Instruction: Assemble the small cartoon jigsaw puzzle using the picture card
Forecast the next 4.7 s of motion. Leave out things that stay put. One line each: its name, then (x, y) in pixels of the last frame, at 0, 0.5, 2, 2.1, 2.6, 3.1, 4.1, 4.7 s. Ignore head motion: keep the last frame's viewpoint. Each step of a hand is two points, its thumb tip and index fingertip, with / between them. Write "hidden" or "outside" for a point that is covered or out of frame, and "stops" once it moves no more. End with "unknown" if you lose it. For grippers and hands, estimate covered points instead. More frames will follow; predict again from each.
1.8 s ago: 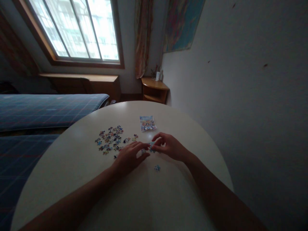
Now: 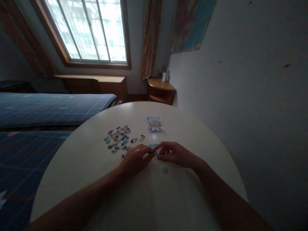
light blue jigsaw piece: (156, 153) hidden (162, 161) stops
left hand: (152, 154)/(153, 155) (153, 154)/(154, 158) (125, 142)/(124, 142) (124, 142)/(124, 142) (118, 142)/(118, 144) (125, 137)/(126, 136) (128, 133)/(129, 134) (126, 140)/(125, 140)
right hand: (158, 158)/(153, 151) (156, 157)/(158, 156) (164, 162)/(166, 161) (164, 162)/(166, 161) (164, 159)/(166, 159) (164, 159)/(166, 159) stops

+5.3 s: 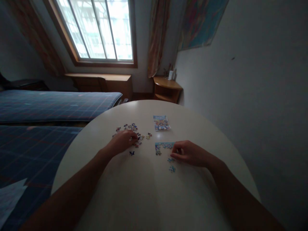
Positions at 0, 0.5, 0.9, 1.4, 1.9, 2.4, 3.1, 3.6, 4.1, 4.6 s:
dark navy jigsaw piece: (132, 153) (130, 151) (127, 149) (127, 149) (127, 149) (127, 149) (127, 149) (127, 149) hidden hidden
left hand: (136, 139)/(137, 140) (129, 152)/(127, 144) (131, 136)/(133, 131) (133, 136)/(136, 135) (131, 132)/(132, 132) (132, 132)/(134, 128) (113, 127)/(112, 124) (128, 131)/(129, 126) (144, 137)/(145, 132) (155, 146)/(157, 145)
right hand: (171, 155)/(174, 157) (173, 151)/(176, 154) (173, 151)/(176, 154) (173, 151)/(176, 154) (173, 151)/(176, 155) (173, 151)/(176, 154) (173, 150)/(177, 153) (173, 150)/(177, 153) (174, 150)/(173, 150) (173, 160)/(172, 155)

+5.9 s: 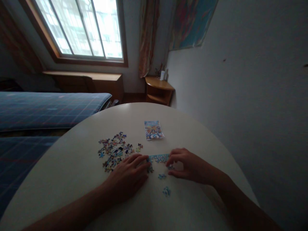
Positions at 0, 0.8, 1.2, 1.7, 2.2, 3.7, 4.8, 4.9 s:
light blue jigsaw piece: (167, 191) (167, 191) (167, 191) (167, 190) (157, 159) stops
right hand: (169, 174)/(167, 169) (167, 180)/(166, 173) (166, 180)/(165, 176) (171, 197)/(165, 193) (160, 160)/(158, 158) (158, 158)/(156, 157) (157, 159)/(153, 158) (157, 160)/(153, 157)

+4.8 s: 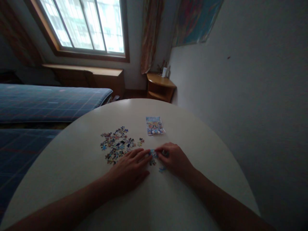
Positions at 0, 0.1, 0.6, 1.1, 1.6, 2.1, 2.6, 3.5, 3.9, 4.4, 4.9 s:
light blue jigsaw piece: (162, 169) (162, 169) (162, 169) (162, 169) (162, 169) (162, 169) (163, 170) (158, 158) stops
right hand: (158, 153)/(154, 152) (158, 154)/(154, 152) (156, 157)/(155, 151) (157, 158)/(154, 152) (158, 157)/(155, 156) (158, 162)/(153, 159) (163, 175)/(161, 168) (156, 161)/(156, 157) (157, 161)/(155, 157) (160, 159)/(158, 157) (162, 163)/(158, 161)

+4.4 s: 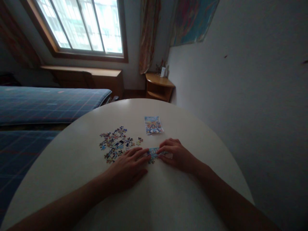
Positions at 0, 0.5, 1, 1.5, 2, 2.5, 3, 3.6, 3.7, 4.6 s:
light blue jigsaw piece: (157, 156) (157, 157) (159, 157) (168, 159) (162, 156) (160, 155) (160, 154) (163, 151) (163, 151) (165, 154)
right hand: (159, 157)/(157, 155) (161, 161)/(156, 160) (163, 162)/(160, 159) (169, 163)/(168, 160) (163, 159)/(162, 156) (161, 158)/(161, 155) (164, 157)/(157, 156) (163, 151)/(163, 151) (162, 151)/(163, 151) (167, 153)/(163, 155)

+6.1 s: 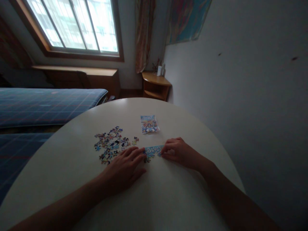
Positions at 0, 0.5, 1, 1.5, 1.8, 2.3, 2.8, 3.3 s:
left hand: (143, 169)/(147, 158) (144, 169)/(147, 159) (143, 168)/(147, 157) (121, 141)/(121, 141) (125, 145)/(127, 142) (123, 141)/(124, 142) (125, 141)/(127, 141) (121, 142)/(121, 143)

